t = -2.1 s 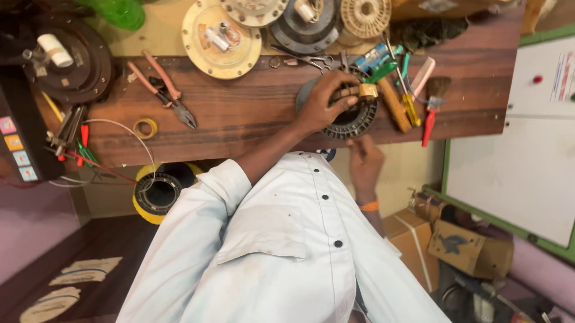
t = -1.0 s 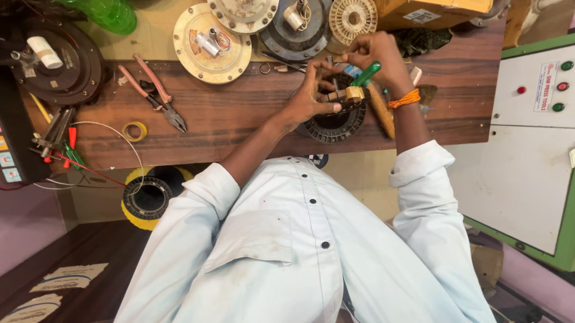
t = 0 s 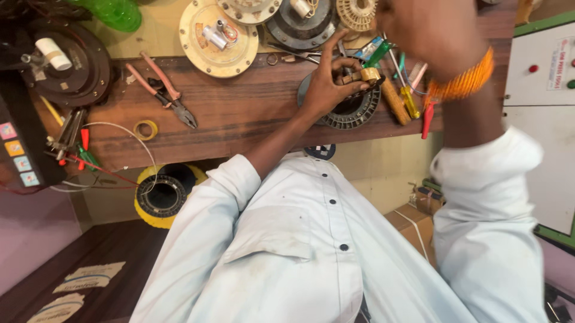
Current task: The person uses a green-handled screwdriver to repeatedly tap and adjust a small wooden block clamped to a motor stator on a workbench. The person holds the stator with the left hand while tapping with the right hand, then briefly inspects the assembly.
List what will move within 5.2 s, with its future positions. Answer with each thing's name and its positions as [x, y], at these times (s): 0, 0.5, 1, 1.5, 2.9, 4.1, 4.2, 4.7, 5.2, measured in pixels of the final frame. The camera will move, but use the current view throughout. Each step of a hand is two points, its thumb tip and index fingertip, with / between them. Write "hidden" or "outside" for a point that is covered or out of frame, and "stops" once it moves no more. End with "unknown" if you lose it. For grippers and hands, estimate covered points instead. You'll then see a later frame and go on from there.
motor stator with tan block and green handle: [359, 78] [358, 79] [353, 80] [352, 79] [354, 76] [343, 84] [344, 85] [347, 82] [349, 82]
left hand: [368, 88]/[345, 33] [365, 90]/[359, 57] [355, 88]/[354, 69] [352, 88]/[351, 70] [346, 77]/[346, 51] [342, 92]/[340, 72] [342, 93]/[340, 73] [345, 92]/[344, 70] [347, 78]/[337, 37]
right hand: [383, 32]/[398, 26] [401, 117]/[407, 115] [395, 117]/[394, 121] [372, 29]/[378, 27] [352, 128]/[345, 128] [393, 118]/[392, 115] [405, 101]/[406, 99] [364, 31]/[368, 27] [369, 24]/[374, 17]

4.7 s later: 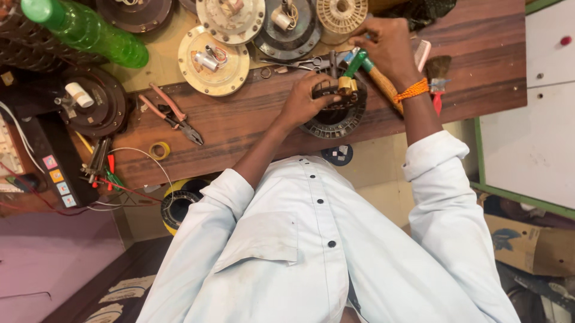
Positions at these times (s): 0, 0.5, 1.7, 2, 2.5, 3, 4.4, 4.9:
left hand: [338, 101]/[335, 80] [333, 88]/[323, 50] [327, 84]/[327, 52] [324, 85]/[320, 56] [340, 109]/[335, 78] [336, 100]/[332, 84] [338, 106]/[336, 80] [332, 103]/[331, 86]
right hand: [348, 41]/[351, 37] [346, 34]/[351, 27] [361, 119]/[365, 126] [361, 129]/[363, 136] [355, 142]/[357, 147] [370, 59]/[371, 57] [346, 148]/[344, 151] [334, 121]/[332, 116]

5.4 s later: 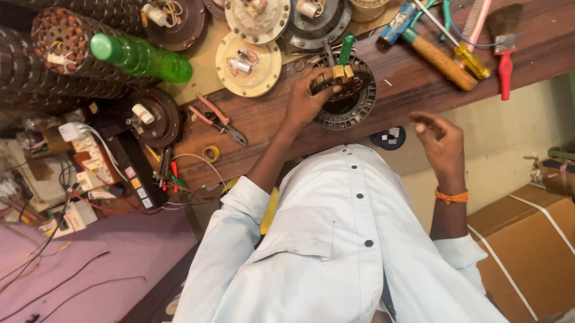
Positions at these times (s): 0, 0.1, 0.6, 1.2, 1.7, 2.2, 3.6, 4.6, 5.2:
motor stator with tan block and green handle: [335, 81] [335, 82] [338, 83] [336, 81] [341, 80] [351, 78] stops
left hand: [339, 89]/[335, 73] [336, 91]/[332, 75] [337, 92]/[333, 74] [344, 92]/[336, 68] [345, 91]/[334, 72] [344, 95]/[328, 45] [356, 88]/[345, 65] [351, 91]/[344, 71] [352, 89]/[345, 60]
right hand: [411, 122]/[409, 116] [387, 114]/[386, 105] [346, 110]/[349, 97] [377, 111]/[375, 117] [342, 53]/[340, 55] [325, 25]/[328, 28] [376, 112]/[375, 109] [383, 115]/[377, 117] [367, 106]/[365, 107]

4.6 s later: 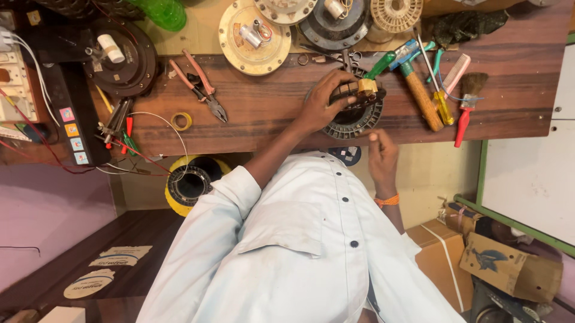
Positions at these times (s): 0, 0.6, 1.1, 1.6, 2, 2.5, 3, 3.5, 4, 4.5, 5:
left hand: [352, 102]/[353, 81] [355, 100]/[359, 71] [363, 100]/[358, 75] [358, 98]/[351, 84] [360, 94]/[350, 80] [357, 100]/[351, 81] [363, 102]/[357, 77] [356, 100]/[351, 80] [349, 94]/[335, 61] [357, 97]/[353, 65] [363, 109]/[360, 80]
right hand: [370, 132]/[362, 132] [363, 119]/[359, 120] [375, 126]/[370, 123] [388, 66]/[389, 64] [378, 49]/[372, 50] [364, 40]/[367, 41] [371, 142]/[371, 143] [393, 71]/[396, 71] [346, 51]/[351, 45] [417, 77]/[423, 77] [367, 160]/[368, 155]

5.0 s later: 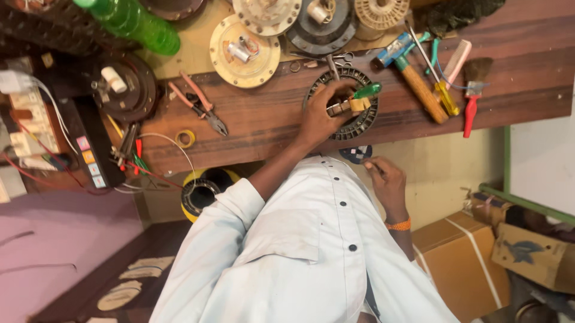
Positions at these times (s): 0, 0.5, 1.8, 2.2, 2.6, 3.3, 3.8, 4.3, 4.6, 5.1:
motor stator with tan block and green handle: [349, 106] [340, 92] [352, 92] [352, 92] [349, 92] [352, 92] [353, 87] [354, 81] [351, 82] [349, 83]
left hand: [355, 112]/[348, 84] [347, 100]/[340, 82] [345, 101]/[324, 62] [345, 101]/[329, 62] [360, 105]/[343, 72] [352, 102]/[342, 82] [357, 104]/[331, 54] [356, 96]/[323, 51] [354, 94]/[324, 58] [351, 92]/[329, 66]
right hand: [365, 161]/[367, 156] [343, 123]/[346, 110] [350, 51]/[356, 44] [376, 115]/[379, 108] [376, 130]/[374, 127] [344, 59]/[350, 53] [332, 36]/[335, 27] [342, 39]/[343, 34] [355, 35]/[357, 24] [356, 22]/[361, 20]

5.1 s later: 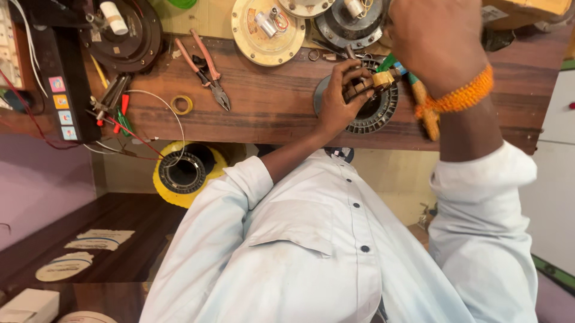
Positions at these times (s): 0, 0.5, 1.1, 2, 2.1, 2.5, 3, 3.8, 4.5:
left hand: [371, 94]/[357, 63] [371, 93]/[355, 57] [369, 93]/[364, 77] [367, 92]/[355, 45] [369, 92]/[357, 43] [368, 89]/[358, 40] [364, 87]/[364, 57] [367, 98]/[363, 81] [369, 86]/[356, 49]
right hand: [406, 25]/[412, 24] [405, 106]/[408, 102] [422, 109]/[422, 109] [382, 34]/[383, 31] [403, 37]/[402, 36] [407, 93]/[402, 89] [378, 141]/[374, 138] [412, 58]/[408, 50] [387, 34]/[387, 31]

